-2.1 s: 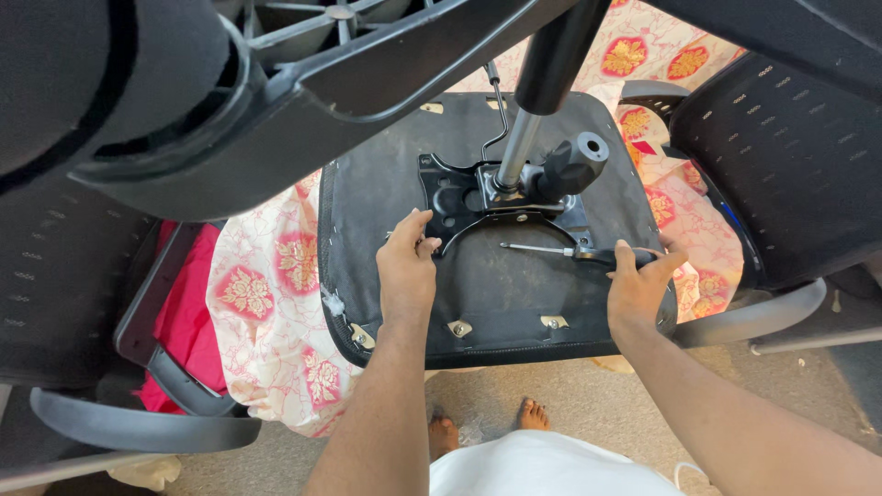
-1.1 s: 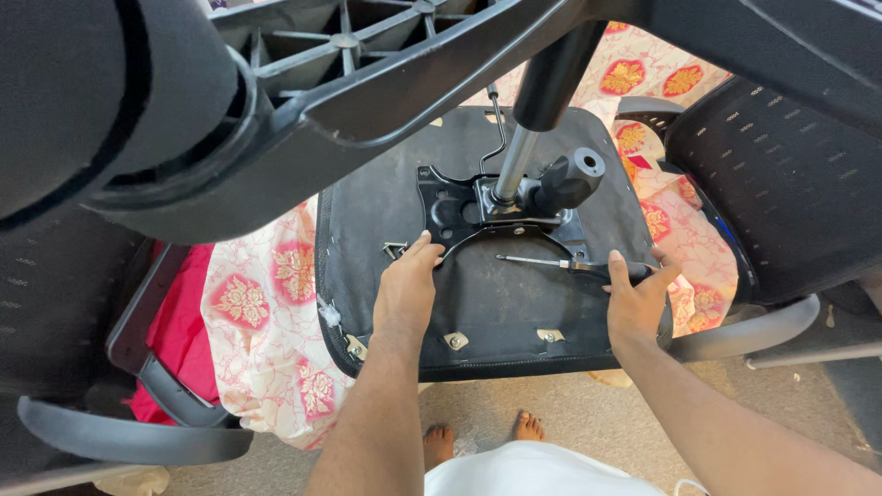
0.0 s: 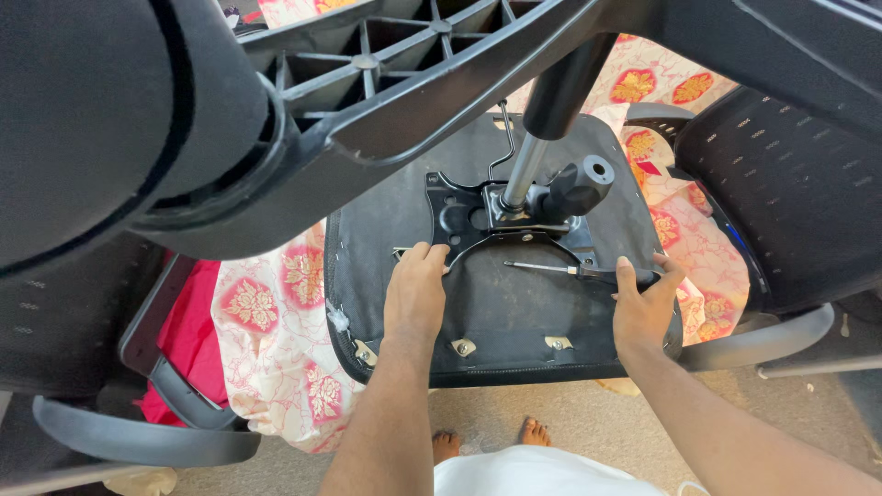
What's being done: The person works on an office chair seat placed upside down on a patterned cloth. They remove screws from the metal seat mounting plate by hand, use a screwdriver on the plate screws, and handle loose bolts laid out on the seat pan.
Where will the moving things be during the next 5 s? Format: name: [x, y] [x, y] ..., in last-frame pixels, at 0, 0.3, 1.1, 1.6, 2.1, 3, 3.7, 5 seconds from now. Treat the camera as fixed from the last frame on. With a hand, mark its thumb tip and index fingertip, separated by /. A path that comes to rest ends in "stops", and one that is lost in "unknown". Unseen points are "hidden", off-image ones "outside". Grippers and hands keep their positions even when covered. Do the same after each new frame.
black-handled screwdriver: [590, 273] [590, 275] [592, 275] [585, 274] [584, 275] [583, 275] [591, 256] [490, 202]
right hand: [620, 264]/[654, 258] [622, 265]/[655, 259] [623, 265]/[656, 260] [618, 266]/[650, 258] [615, 269]/[642, 261] [614, 269]/[642, 261] [617, 237]/[658, 238] [480, 206]/[490, 149]

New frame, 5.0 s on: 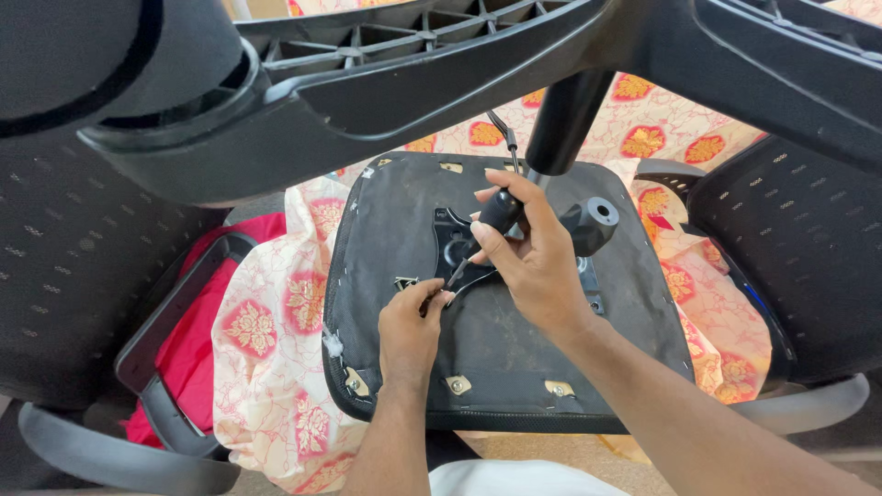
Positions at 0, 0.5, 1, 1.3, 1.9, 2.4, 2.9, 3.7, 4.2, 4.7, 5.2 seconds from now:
black-handled screwdriver: [489, 227] [481, 224] [477, 222] [464, 225] [471, 237] [466, 240] [466, 238] [456, 244] [460, 240] [452, 244] [452, 245]
right hand: [480, 231]/[490, 177] [466, 226]/[481, 169] [477, 214]/[483, 159] [435, 231]/[448, 184] [443, 220]/[465, 195] [435, 211]/[457, 194] [443, 208]/[455, 197] [450, 224]/[452, 182] [447, 213]/[453, 187] [435, 215]/[444, 193] [414, 234]/[434, 195]

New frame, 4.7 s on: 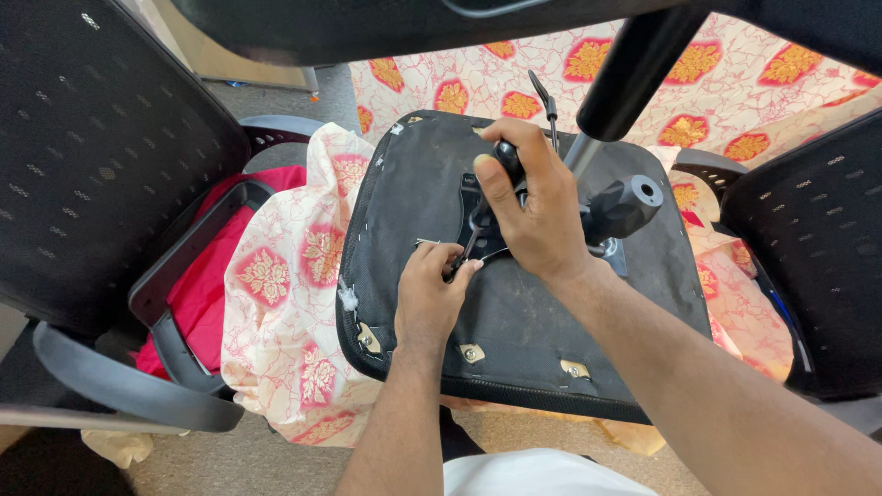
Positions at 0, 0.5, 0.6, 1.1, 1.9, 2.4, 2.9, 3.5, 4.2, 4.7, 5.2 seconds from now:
right hand: [476, 162]/[489, 137] [451, 180]/[478, 138] [479, 171]/[485, 131] [483, 162]/[485, 109] [454, 184]/[481, 141] [443, 194]/[472, 139] [455, 184]/[487, 137] [485, 175]/[487, 140] [464, 187]/[478, 138] [467, 176]/[479, 129] [454, 178]/[466, 130]

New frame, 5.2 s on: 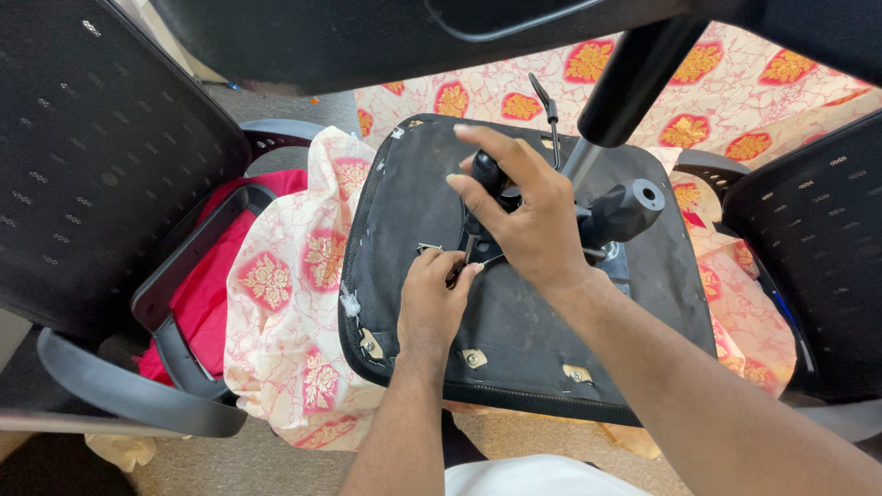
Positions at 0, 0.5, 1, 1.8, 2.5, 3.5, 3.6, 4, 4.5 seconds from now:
black-handled screwdriver: [480, 201] [482, 205] [486, 200] [494, 197] [486, 200] [488, 197] [488, 199] [477, 196] [493, 184]
right hand: [453, 184]/[464, 134] [453, 190]/[466, 141] [460, 182]/[474, 135] [485, 176]/[491, 131] [462, 188]/[475, 137] [465, 186]/[481, 136] [458, 190]/[479, 152] [451, 195]/[460, 142] [479, 176]/[495, 124]

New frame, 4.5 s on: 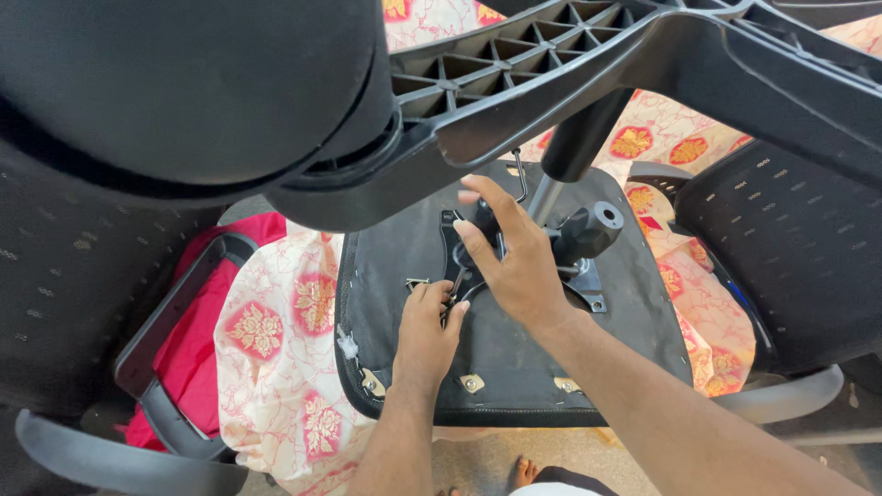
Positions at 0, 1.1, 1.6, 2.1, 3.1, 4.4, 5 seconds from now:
right hand: [463, 231]/[474, 187] [472, 250]/[471, 197] [473, 237]/[474, 189] [482, 242]/[478, 198] [474, 235]/[472, 202] [459, 239]/[473, 211] [454, 237]/[475, 220]

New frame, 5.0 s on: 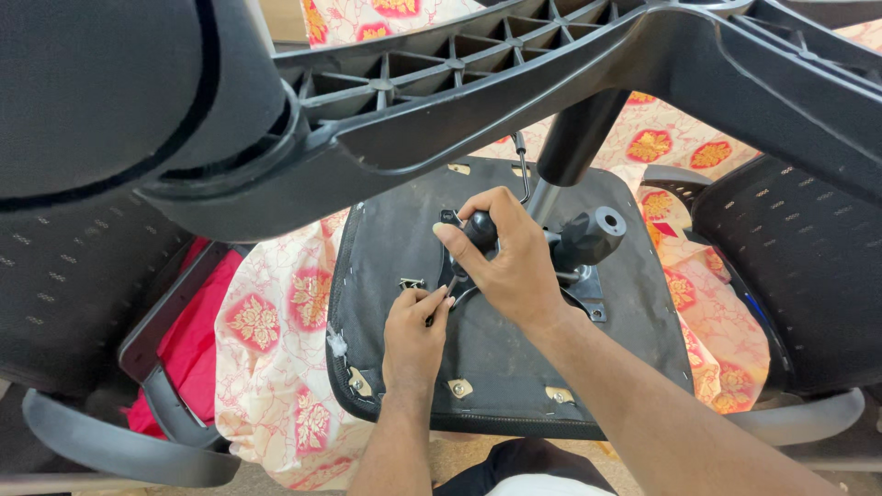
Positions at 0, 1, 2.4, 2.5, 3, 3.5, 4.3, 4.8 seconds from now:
right hand: [442, 232]/[466, 215] [446, 227]/[457, 223] [443, 216]/[449, 188] [446, 229]/[452, 185] [455, 228]/[464, 182] [441, 230]/[451, 203] [453, 227]/[458, 195] [447, 226]/[448, 178]

